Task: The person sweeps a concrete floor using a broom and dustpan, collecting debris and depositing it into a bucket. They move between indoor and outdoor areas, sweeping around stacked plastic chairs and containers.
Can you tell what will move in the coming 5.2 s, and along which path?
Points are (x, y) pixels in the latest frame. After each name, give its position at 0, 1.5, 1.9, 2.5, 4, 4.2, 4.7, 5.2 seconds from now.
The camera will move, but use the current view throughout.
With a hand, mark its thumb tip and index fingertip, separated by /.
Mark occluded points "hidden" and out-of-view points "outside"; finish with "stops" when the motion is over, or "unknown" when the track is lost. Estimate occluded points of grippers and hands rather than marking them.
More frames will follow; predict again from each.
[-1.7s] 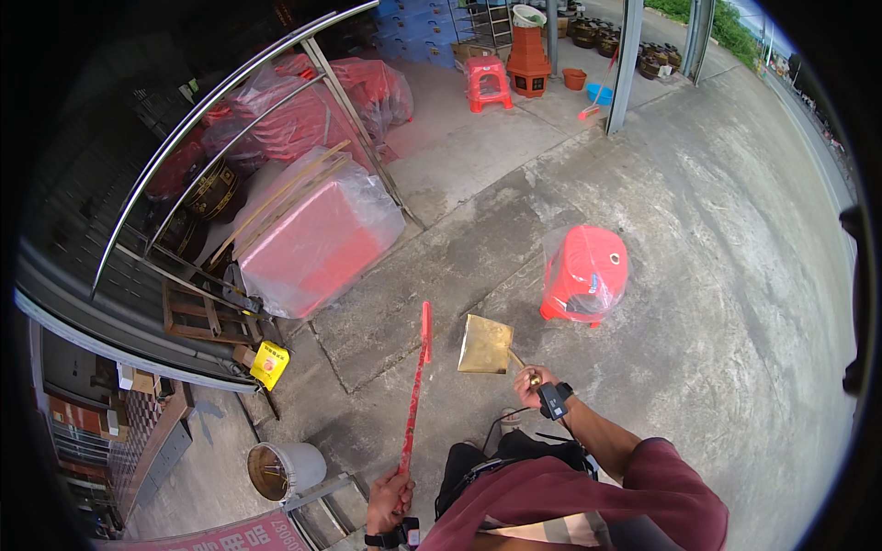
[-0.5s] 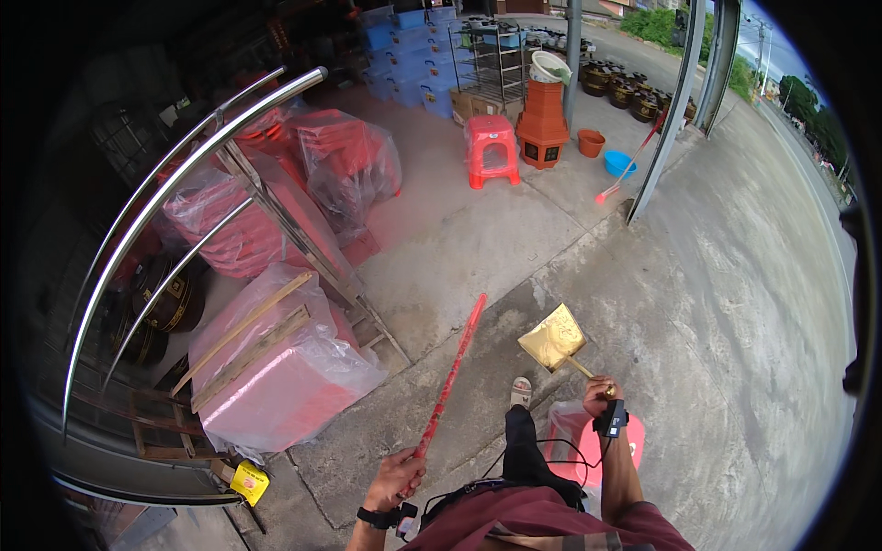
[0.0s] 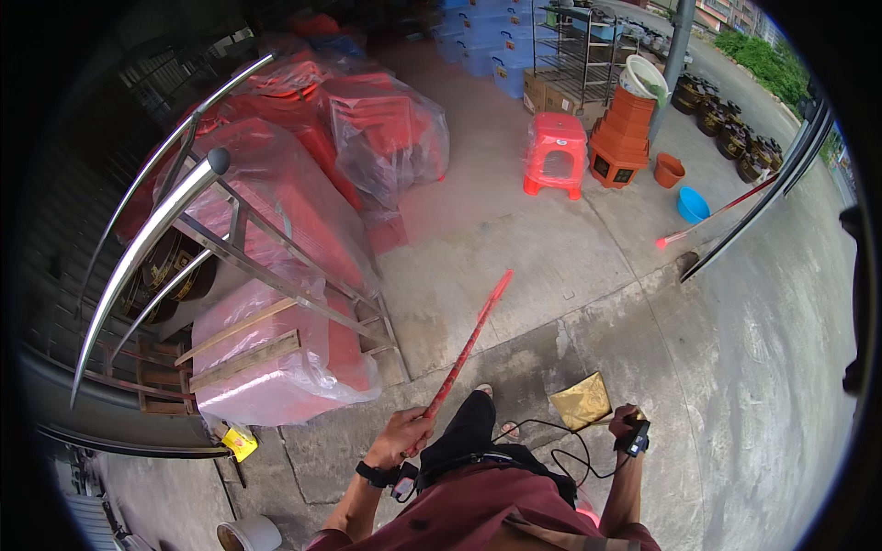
red broom: (469, 344) (454, 66) (447, 44) (453, 35) (446, 12) stops
gold metal dustpan: (583, 402) (494, 184) (488, 153) (504, 129) (498, 104) (488, 96) (478, 91) (482, 89)
left hand: (430, 424)/(430, 428) (438, 130)/(441, 135) (433, 100)/(435, 103) (436, 73)/(437, 74) (439, 37)/(442, 39) (437, 35)/(439, 37) (436, 29)/(437, 30) (435, 23)/(438, 26)
right hand: (632, 407)/(634, 411) (521, 118)/(527, 119) (502, 90)/(509, 91) (507, 70)/(512, 70) (495, 46)/(499, 45) (487, 41)/(492, 40) (477, 40)/(481, 39) (480, 40)/(481, 37)

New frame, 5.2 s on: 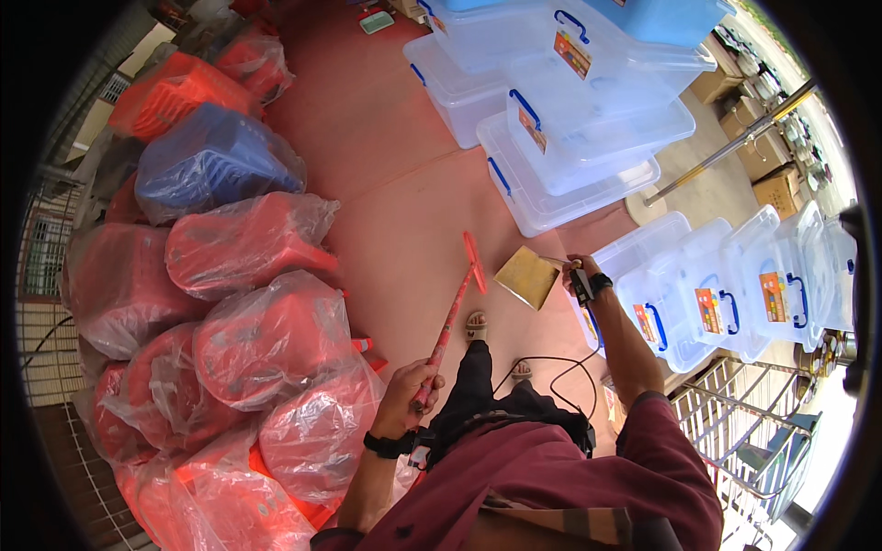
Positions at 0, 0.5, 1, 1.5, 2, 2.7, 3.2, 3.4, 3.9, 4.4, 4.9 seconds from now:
red broom: (453, 310) (452, 266) (450, 250) (485, 208) (518, 164) (527, 135) stops
gold metal dustpan: (529, 277) (533, 274) (538, 272) (546, 266) (545, 264) (545, 264) (545, 264) hidden hidden hidden hidden
left hand: (431, 367)/(444, 364) (428, 262)/(447, 264) (449, 236)/(446, 237) (518, 154)/(511, 157) (562, 103)/(550, 95) (606, 313)/(601, 309) (592, 460)/(590, 451) (594, 486)/(592, 478) (612, 521)/(610, 516) outside/(596, 545) outside
right hand: (568, 253)/(578, 262) (577, 232)/(583, 240) (600, 220)/(594, 222) (610, 229)/(599, 231) (652, 346)/(656, 336) unknown

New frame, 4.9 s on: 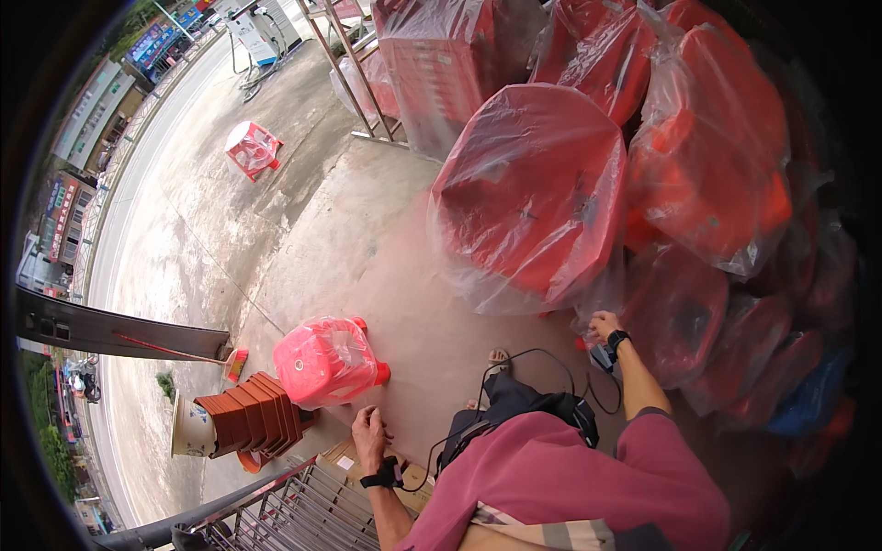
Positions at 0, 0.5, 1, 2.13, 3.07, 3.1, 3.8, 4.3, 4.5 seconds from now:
left hand: (376, 410)/(378, 408) (382, 351)/(384, 351) (352, 328)/(356, 336) (320, 336)/(321, 341) (354, 340)/(356, 342) (354, 341)/(357, 343) (361, 355)/(364, 358) stops
right hand: (592, 322)/(592, 316) (607, 357)/(606, 354) (592, 370)/(592, 367) (560, 395)/(561, 394) (563, 390)/(564, 387) (565, 390)/(566, 388) (576, 365)/(577, 362) (570, 366)/(571, 363) (568, 368)/(569, 365)

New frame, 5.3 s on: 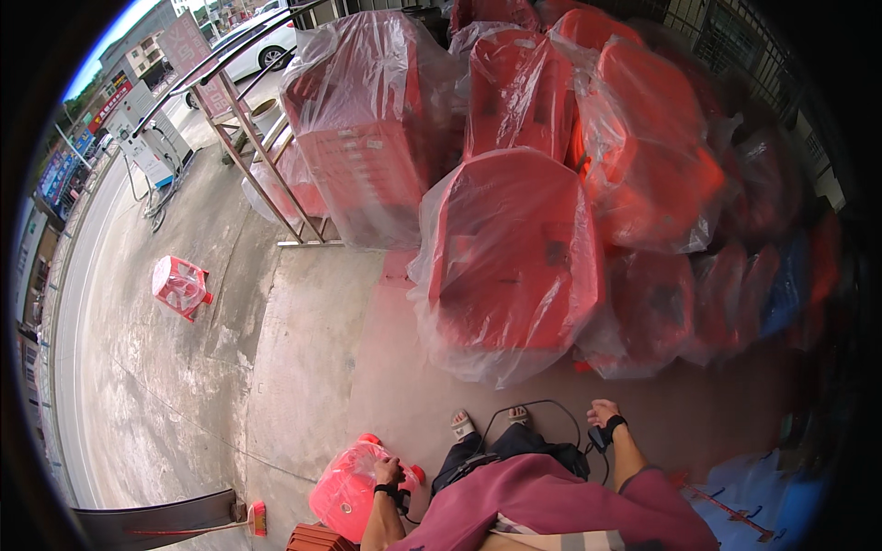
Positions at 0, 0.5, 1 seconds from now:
left hand: (396, 458)/(399, 459) (414, 393)/(417, 396) (434, 309)/(420, 303)
right hand: (594, 403)/(591, 402) (605, 419)/(604, 417) (614, 412)/(610, 410)

